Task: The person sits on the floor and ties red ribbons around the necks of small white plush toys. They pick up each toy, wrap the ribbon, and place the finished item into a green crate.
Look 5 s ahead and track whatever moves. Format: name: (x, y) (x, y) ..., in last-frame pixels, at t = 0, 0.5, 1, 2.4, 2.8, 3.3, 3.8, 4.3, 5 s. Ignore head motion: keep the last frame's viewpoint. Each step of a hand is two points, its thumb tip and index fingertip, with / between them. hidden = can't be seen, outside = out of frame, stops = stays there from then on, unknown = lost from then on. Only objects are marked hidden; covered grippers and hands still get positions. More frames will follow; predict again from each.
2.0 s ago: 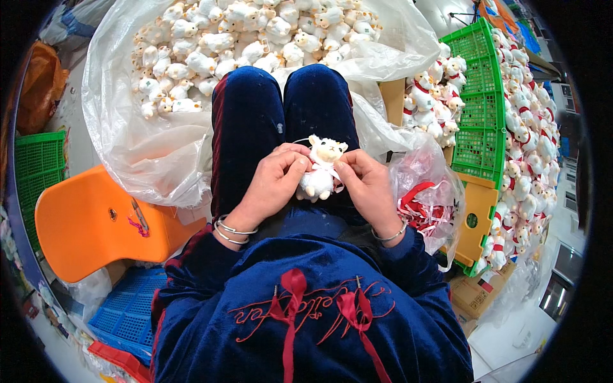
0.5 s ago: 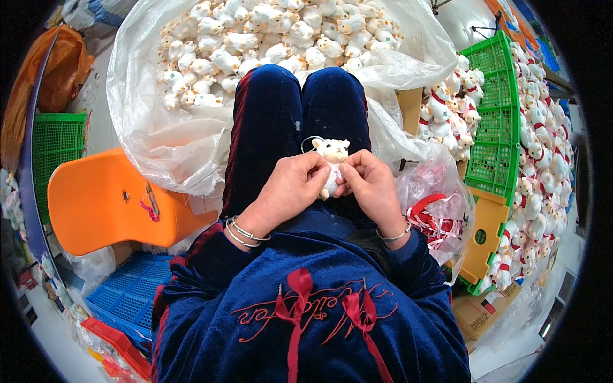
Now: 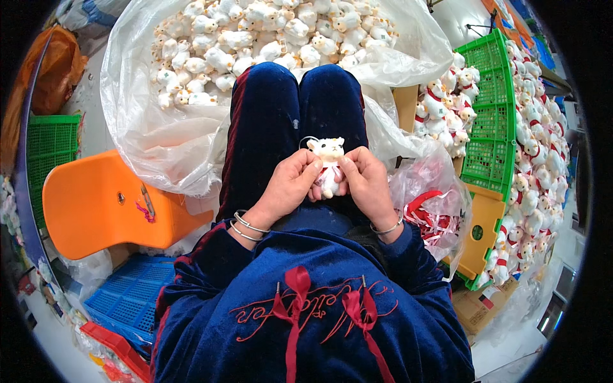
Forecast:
left hand: (320, 161)/(323, 170) (321, 160)/(322, 168) (324, 158)/(322, 170) (318, 154)/(321, 166) (316, 164)/(317, 170) (311, 160)/(311, 172) (324, 168)/(318, 171) (316, 176)/(318, 165) (320, 181)/(323, 168)
right hand: (340, 160)/(340, 166) (339, 159)/(339, 164) (341, 158)/(339, 165) (346, 156)/(343, 164) (361, 169)/(356, 167) (325, 187)/(338, 159) (329, 168)/(331, 159) (326, 174)/(327, 160) (325, 178)/(329, 160)

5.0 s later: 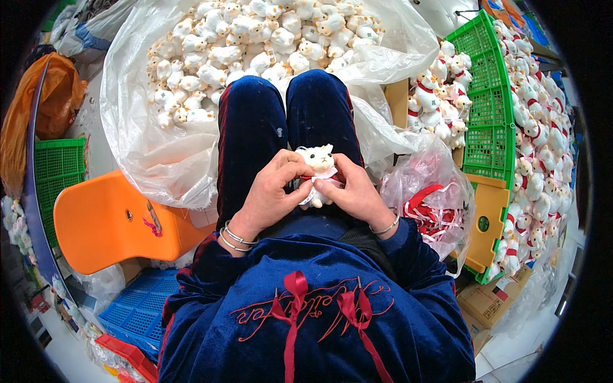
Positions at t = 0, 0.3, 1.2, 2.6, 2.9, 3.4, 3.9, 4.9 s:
left hand: (310, 186)/(310, 173) (310, 186)/(310, 176) (312, 179)/(310, 174) (315, 176)/(311, 171) (313, 177)/(308, 174) (309, 176)/(306, 172) (309, 172)/(306, 171) (299, 166)/(307, 177)
right hand: (315, 183)/(319, 165) (316, 183)/(319, 165) (325, 178)/(329, 169) (320, 176)/(324, 162) (320, 178)/(325, 163) (320, 178)/(328, 165) (319, 182)/(323, 159) (336, 161)/(336, 175)

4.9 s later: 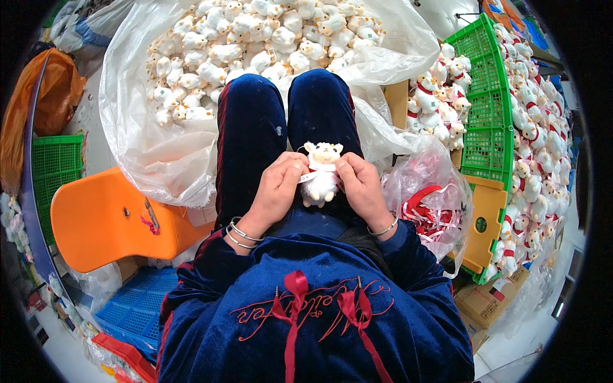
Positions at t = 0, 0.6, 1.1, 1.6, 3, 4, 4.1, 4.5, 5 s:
white plush lamb: (322, 173) (323, 172) (416, 124) (460, 150) stops
red ribbon with white ends: (321, 169) (321, 169) (417, 122) (455, 142) hidden hidden hidden hidden hidden
white plush lamb: hidden hidden hidden hidden (197, 115) (197, 115) (197, 115) (206, 123) (212, 137)
left hand: (299, 165)/(307, 176) (311, 178)/(308, 183) (300, 166)/(306, 170) (304, 170)/(308, 176) (280, 121)/(271, 97) (252, 169)/(244, 147) (229, 139)/(237, 140) (210, 130)/(211, 123) (215, 137)/(210, 130)
right hand: (337, 161)/(336, 175) (334, 163)/(333, 171) (445, 132)/(436, 132) (389, 161)/(385, 163) (336, 124)/(342, 93) (343, 169)/(363, 127) (343, 166)/(366, 127) (348, 170)/(376, 135) (346, 169)/(372, 135)

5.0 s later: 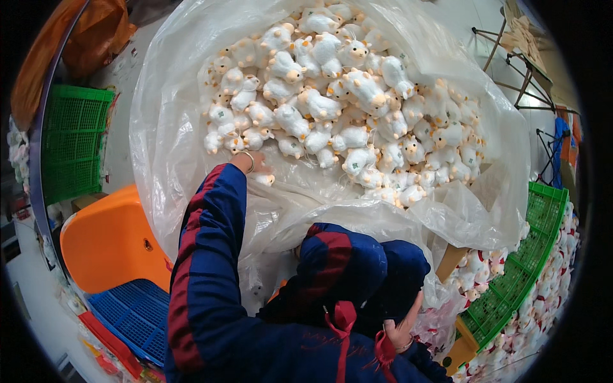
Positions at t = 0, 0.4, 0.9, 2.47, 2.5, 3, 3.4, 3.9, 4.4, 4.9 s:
white plush lamb: hidden hidden (371, 107) (391, 333) (391, 331) (399, 284) (347, 319) (350, 309) (350, 311) (353, 333)
white plush lamb: (262, 176) (300, 167) (352, 134) (348, 351) stops
red ribbon with white ends: hidden hidden hidden hidden hidden hidden (416, 326) (410, 320) (415, 316) (424, 345)
left hand: (266, 179)/(262, 163) (287, 176)/(291, 156) (360, 123)/(364, 101) (386, 325)/(388, 318) (385, 340)/(386, 326) (381, 296)/(408, 277) (340, 327)/(358, 311) (344, 317)/(357, 301) (347, 321)/(356, 305) (346, 348)/(367, 317)
right hand: (383, 319)/(418, 289) (382, 319)/(414, 287) (379, 319)/(413, 286) (393, 340)/(416, 311) (397, 337)/(419, 309) (413, 349)/(412, 343) (421, 334)/(420, 331) (418, 315)/(415, 313) (418, 309)/(414, 311) (430, 342)/(437, 332)

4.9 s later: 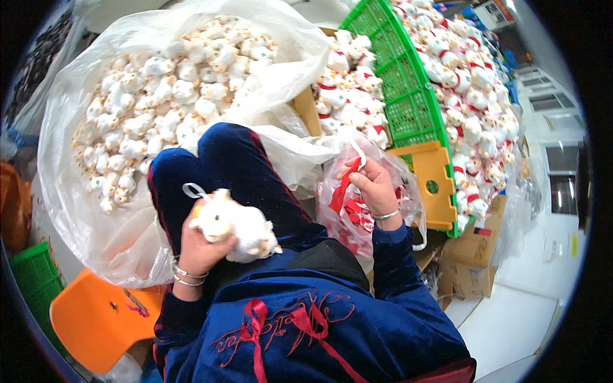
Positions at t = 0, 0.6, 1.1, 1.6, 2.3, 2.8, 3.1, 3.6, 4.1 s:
white plush lamb: (225, 220) (253, 240) (232, 236) (201, 225) (238, 230) (225, 208) (224, 196) (237, 184) (238, 185)
red ribbon with white ends: (346, 183) (235, 186) (225, 204) (225, 189) (233, 190) (238, 191) (242, 189) (212, 201) (219, 195)
left hand: (236, 239)/(222, 198) (257, 260)/(250, 209) (236, 256)/(226, 221) (217, 242)/(195, 200) (250, 250)/(234, 207) (228, 217)/(224, 197) (230, 201)/(225, 187) (222, 207)/(215, 182) (218, 195)/(213, 176)
right hand: (350, 176)/(346, 164) (238, 193)/(235, 186) (275, 137)/(268, 126) (231, 191)/(235, 184) (227, 199)/(235, 205) (239, 198)/(236, 190) (231, 210)/(232, 198) (237, 185)/(235, 178) (242, 188)/(237, 178)

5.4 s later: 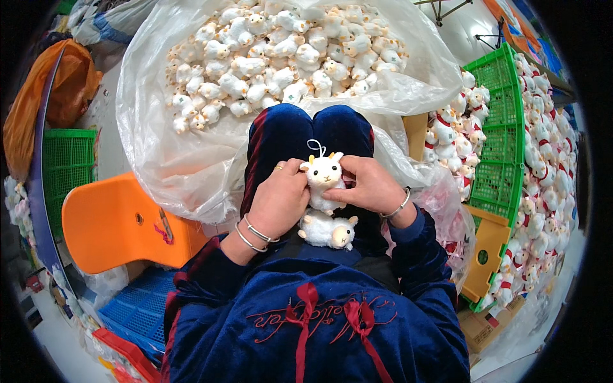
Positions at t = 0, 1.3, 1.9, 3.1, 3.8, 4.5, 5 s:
white plush lamb: (325, 181) (320, 155) (313, 151) (325, 149) stops
red ribbon with white ends: (347, 180) (344, 157) (335, 150) (338, 142) (334, 140) (333, 136) (323, 137)
left hand: (303, 187)/(306, 181) (324, 163)/(309, 150) (307, 174)/(301, 156) (323, 152)/(322, 154) (324, 140)/(325, 139) (330, 145)/(340, 133) (332, 146)/(330, 141)
right hand: (326, 197)/(335, 177) (343, 159)/(346, 159) (326, 151)/(330, 148) (340, 145)/(342, 141) (338, 149)/(340, 142) (337, 149)/(336, 143) (349, 124)/(342, 113)

